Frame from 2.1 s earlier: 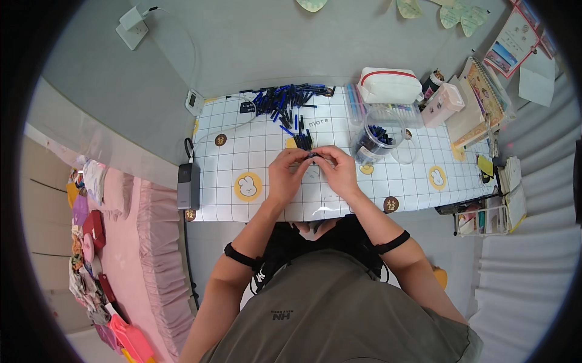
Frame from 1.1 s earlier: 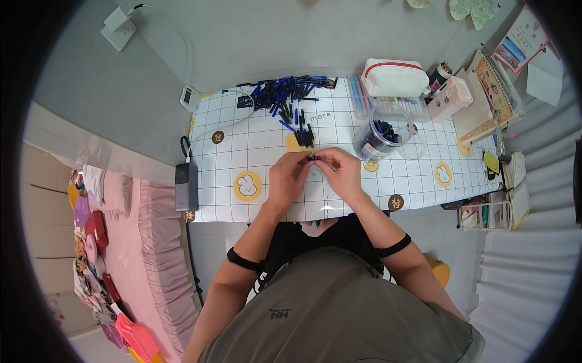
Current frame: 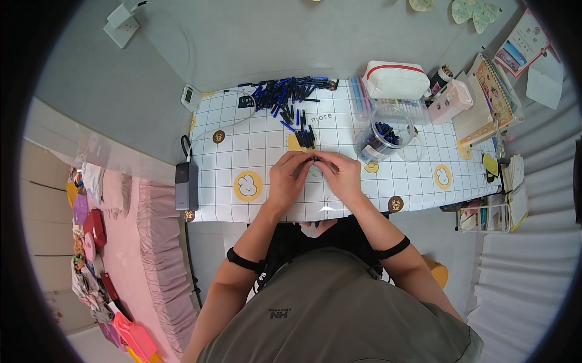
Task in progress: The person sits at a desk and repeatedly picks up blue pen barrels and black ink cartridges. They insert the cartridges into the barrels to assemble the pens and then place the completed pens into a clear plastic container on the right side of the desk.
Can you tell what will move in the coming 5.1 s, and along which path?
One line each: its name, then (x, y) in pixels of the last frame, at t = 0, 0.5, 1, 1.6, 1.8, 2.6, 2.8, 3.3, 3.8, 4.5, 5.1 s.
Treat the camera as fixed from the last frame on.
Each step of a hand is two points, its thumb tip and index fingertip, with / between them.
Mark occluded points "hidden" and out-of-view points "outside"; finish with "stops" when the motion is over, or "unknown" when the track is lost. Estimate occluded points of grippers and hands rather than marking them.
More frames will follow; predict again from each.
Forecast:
bunch of dark ink cartridges: (314, 159) (314, 160) (320, 164) (404, 125) hidden hidden hidden hidden hidden hidden hidden
left hand: (310, 163)/(310, 154) (310, 165)/(311, 156) (314, 169)/(312, 161) (395, 129)/(401, 119) (392, 132)/(397, 120) (297, 157)/(302, 139) (296, 159)/(302, 142) (298, 164)/(307, 149) (298, 160)/(307, 146) (289, 152)/(289, 149) (302, 146)/(300, 137)
right hand: (317, 163)/(316, 151) (317, 163)/(316, 154) (322, 167)/(324, 160) (406, 130)/(410, 122) (405, 131)/(407, 125) (309, 153)/(309, 134) (308, 155)/(304, 137) (313, 154)/(310, 144) (315, 153)/(312, 143) (318, 152)/(319, 148) (320, 153)/(311, 147)

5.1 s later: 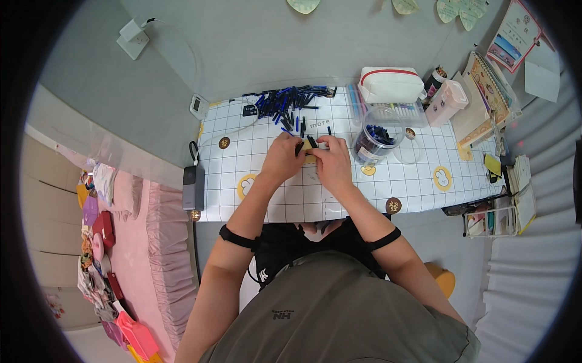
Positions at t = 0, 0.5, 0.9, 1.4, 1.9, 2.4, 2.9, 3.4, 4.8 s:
bunch of dark ink cartridges: (307, 147) (306, 149) (305, 152) (307, 155) (307, 154) (307, 156) (303, 155) (307, 160) (303, 158)
left hand: (303, 152)/(301, 142) (305, 156)/(304, 145) (300, 161)/(295, 153) (302, 161)/(297, 155) (303, 157)/(299, 154) (294, 160)/(290, 156) (295, 158)/(294, 156) (298, 161)/(298, 158) (302, 164)/(302, 155)
right hand: (320, 157)/(311, 152) (317, 153)/(314, 147) (320, 154)/(319, 147) (322, 162)/(323, 155) (313, 158)/(314, 154) (322, 154)/(321, 150) (310, 156)/(310, 154) (319, 164)/(318, 160) (310, 162)/(308, 151)

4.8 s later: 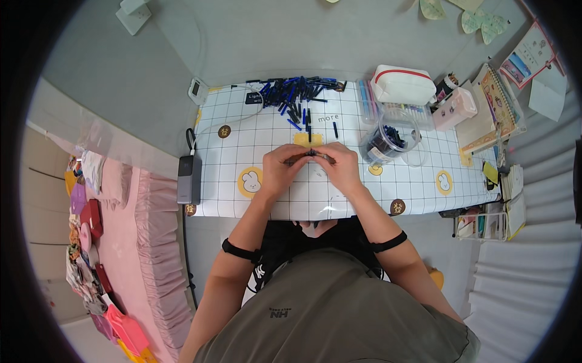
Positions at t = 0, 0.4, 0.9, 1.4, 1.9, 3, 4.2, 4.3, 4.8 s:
bunch of dark ink cartridges: (310, 153) (311, 153) (311, 154) (311, 154) (329, 157) hidden hidden hidden hidden
left hand: (307, 159)/(307, 149) (307, 159)/(308, 148) (306, 158)/(307, 148) (308, 159)/(307, 152) (326, 159)/(329, 151) (317, 112)/(314, 94) (281, 130)/(281, 124) (278, 127)/(279, 120) (272, 125)/(268, 120)
right hand: (315, 158)/(314, 146) (315, 158)/(314, 145) (314, 158)/(314, 148) (314, 159)/(316, 151) (335, 161)/(335, 152) (346, 156)/(344, 138) (310, 127)/(309, 116) (310, 125)/(311, 117) (309, 117)/(310, 108)

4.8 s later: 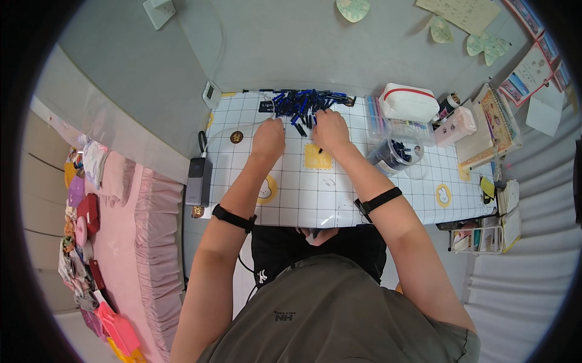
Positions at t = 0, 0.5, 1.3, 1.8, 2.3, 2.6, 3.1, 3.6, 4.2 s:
bunch of blue ink cartridges: (315, 121) (302, 109) (296, 105) (300, 103) (309, 157) (324, 160) (325, 165) stops
left hand: (281, 134)/(277, 129) (289, 118)/(285, 117) (291, 124)/(286, 119) (275, 130)/(277, 127) (292, 161)/(292, 156) (318, 164)/(319, 159) (320, 170)/(319, 162) stops
right hand: (317, 128)/(319, 120) (316, 114)/(318, 109) (304, 109)/(311, 105) (306, 104)/(311, 104) (319, 162)/(323, 163) (329, 168)/(333, 167) (327, 170)/(327, 161) stops

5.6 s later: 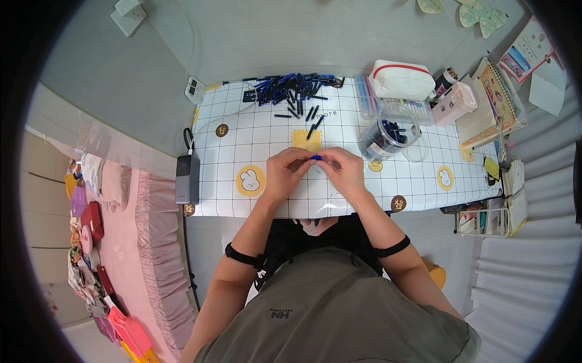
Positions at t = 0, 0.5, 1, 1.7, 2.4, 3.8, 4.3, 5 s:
bunch of blue ink cartridges: (316, 158) (316, 157) (363, 140) (393, 132) stops
bunch of black ink cartridges: (312, 119) (312, 119) (312, 119) (312, 119) (312, 123) (312, 132) (312, 133) (310, 121)
left hand: (310, 162)/(312, 154) (313, 161)/(312, 154) (361, 145)/(366, 134) (377, 121)/(378, 102) (285, 129)/(289, 116) (299, 134)/(295, 126) (302, 129)/(296, 124) (311, 129)/(299, 122)
right hand: (318, 162)/(320, 152) (317, 161)/(321, 151) (373, 147)/(377, 139) (406, 129)/(407, 122) (309, 141)/(316, 119) (323, 142)/(324, 136) (322, 149)/(323, 142) (319, 116)/(318, 112)

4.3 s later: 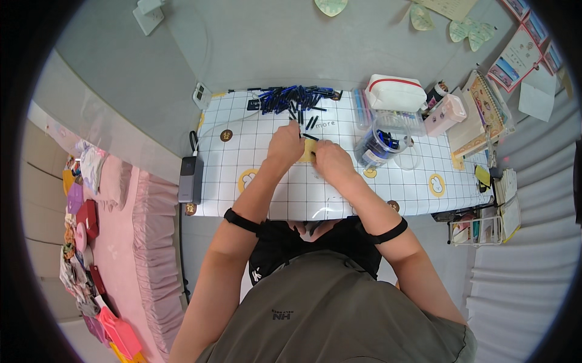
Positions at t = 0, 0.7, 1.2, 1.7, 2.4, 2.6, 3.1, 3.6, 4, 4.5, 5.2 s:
bunch of black ink cartridges: (310, 142) (309, 130) (305, 134) (308, 149) (310, 150) (312, 151) (311, 151) (311, 152) (312, 153) (311, 154) (324, 149)
left hand: (302, 138)/(295, 133) (309, 138)/(299, 131) (292, 145)/(288, 137) (292, 156)/(294, 150) (306, 155)/(305, 148) (306, 157)/(306, 151) (307, 156)/(307, 147) (307, 156)/(307, 148) (308, 157)/(309, 149) (307, 158)/(307, 151) (320, 151)/(320, 145)
right hand: (320, 157)/(321, 150) (318, 126)/(317, 123) (318, 130)/(315, 127) (321, 149)/(320, 145) (314, 155)/(317, 147) (315, 156)/(316, 148) (315, 155)/(315, 147) (315, 156)/(316, 149) (315, 157)/(317, 149) (313, 159)/(316, 150) (325, 154)/(331, 149)

